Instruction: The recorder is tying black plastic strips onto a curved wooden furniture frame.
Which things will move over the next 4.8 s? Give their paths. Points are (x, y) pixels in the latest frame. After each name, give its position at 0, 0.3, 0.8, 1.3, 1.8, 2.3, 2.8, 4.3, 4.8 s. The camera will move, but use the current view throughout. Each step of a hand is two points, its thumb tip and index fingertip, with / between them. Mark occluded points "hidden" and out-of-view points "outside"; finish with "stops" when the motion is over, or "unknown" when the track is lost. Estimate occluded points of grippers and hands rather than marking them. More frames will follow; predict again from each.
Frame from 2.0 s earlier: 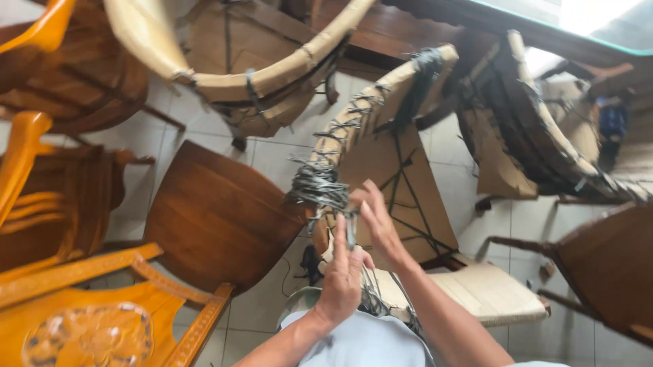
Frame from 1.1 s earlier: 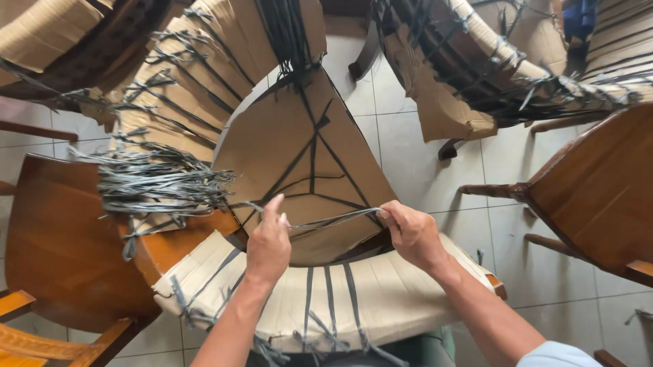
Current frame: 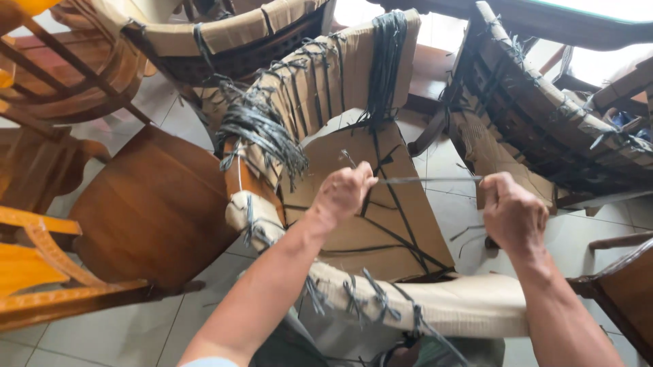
black plastic strip: (423, 180) (438, 183) (449, 191) (545, 282) outside (477, 337) (443, 303) outside (556, 340)
left hand: (373, 180)/(366, 180) (378, 179)/(371, 183) (375, 179)/(368, 189) (425, 240)/(421, 242) outside (507, 292)/(495, 295) (442, 316)/(420, 305) (547, 365)/outside outside
right hand: (492, 183)/(490, 188) (515, 192)/(512, 195) (541, 204)/(535, 207) outside outside outside (431, 326)/(426, 326) outside outside/(596, 352)

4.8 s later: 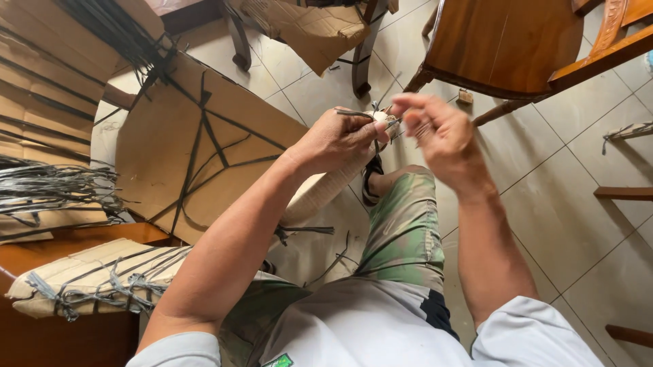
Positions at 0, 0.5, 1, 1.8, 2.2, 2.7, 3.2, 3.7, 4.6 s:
black plastic strip: (365, 114) (395, 124) (408, 129) (385, 132) (368, 141) (381, 133) (376, 141) (392, 148) (388, 122)
left hand: (386, 128)/(371, 150) (385, 125)/(385, 138) (385, 130)/(383, 130) (385, 115)/(376, 129) (380, 107)/(381, 104) (376, 140)/(368, 135) (357, 135)/(351, 140) (380, 129)/(377, 136) (388, 144)/(388, 142)
right hand: (401, 112)/(392, 100) (432, 110)/(429, 124) (452, 121)/(441, 137) (378, 136)/(391, 120) (375, 138)/(377, 140) (379, 130)/(379, 135) (399, 148)/(396, 155) (418, 162)/(414, 170) (398, 115)/(391, 95)

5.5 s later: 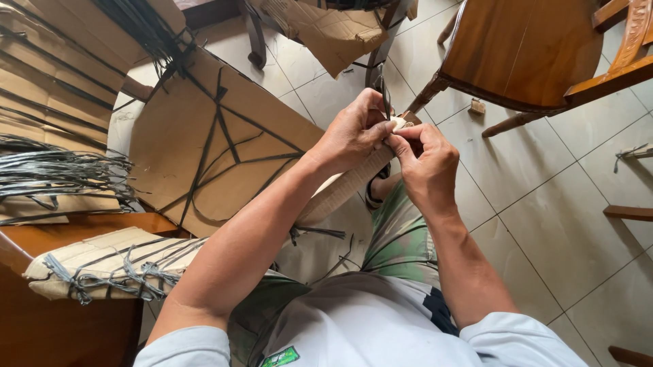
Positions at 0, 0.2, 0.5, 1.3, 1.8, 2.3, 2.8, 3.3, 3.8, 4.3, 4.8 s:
black plastic strip: (389, 120) (392, 136) (391, 137) (390, 141) (390, 142) (374, 152) (416, 158) stops
left hand: (395, 125)/(391, 111) (387, 135)/(383, 106) (384, 140)/(383, 106) (381, 138)/(378, 133) (392, 140)/(385, 141) (370, 131)/(362, 133) (390, 129)/(381, 138) (309, 100)/(314, 102) (252, 132)/(252, 137) (177, 137)/(181, 142) outside
right hand: (391, 137)/(397, 136) (394, 131)/(401, 136) (395, 128)/(400, 129) (397, 131)/(389, 139) (401, 128)/(394, 132) (420, 134)/(421, 140) (441, 157)/(439, 162) (432, 192)/(448, 173) (433, 188)/(447, 170) (440, 186)/(456, 172) (443, 181)/(457, 169)

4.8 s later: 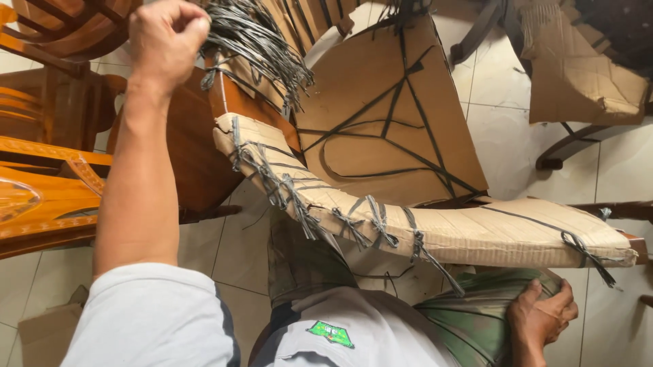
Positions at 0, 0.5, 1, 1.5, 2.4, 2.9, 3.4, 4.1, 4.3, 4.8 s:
left hand: (199, 21)/(210, 19) (225, 60)/(221, 67) (234, 57)/(235, 62) (224, 60)/(237, 61) (211, 37)/(215, 36) (208, 44)/(212, 41) (221, 51)/(232, 43) (226, 41)/(231, 44) (223, 40)/(231, 43) (221, 44)/(230, 32)
right hand: (538, 284)/(564, 283) (534, 276)/(563, 275) stops

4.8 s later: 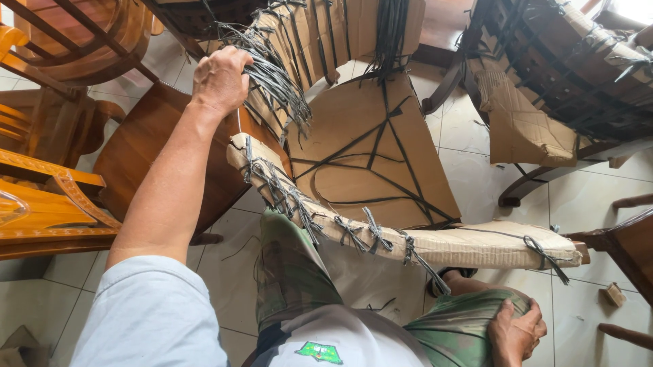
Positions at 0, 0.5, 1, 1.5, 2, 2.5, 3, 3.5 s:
left hand: (238, 71)/(248, 61) (241, 61)/(246, 58) (234, 57)/(242, 56) (228, 49)/(239, 51) (227, 44)/(239, 37) (234, 34)/(236, 23) (219, 66)/(226, 56) (234, 64)/(241, 65)

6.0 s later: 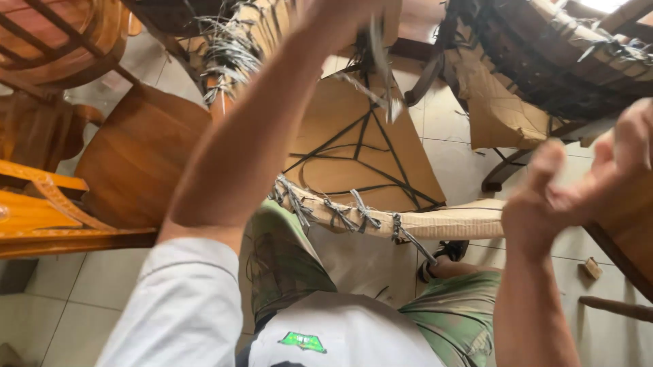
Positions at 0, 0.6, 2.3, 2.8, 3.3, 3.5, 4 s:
black plastic strip: (377, 61) (408, 99) (397, 98) (323, 154) (385, 142) (406, 180) (426, 205)
left hand: (452, 15)/(454, 15) (401, 99)/(396, 97) (391, 90)/(385, 108) (364, 94)/(352, 100) (390, 136)/(392, 134) (401, 174)/(400, 173) (415, 218)/(413, 213)
right hand: (559, 144)/(622, 121) (467, 95)/(451, 114) (454, 92)/(449, 119) unknown

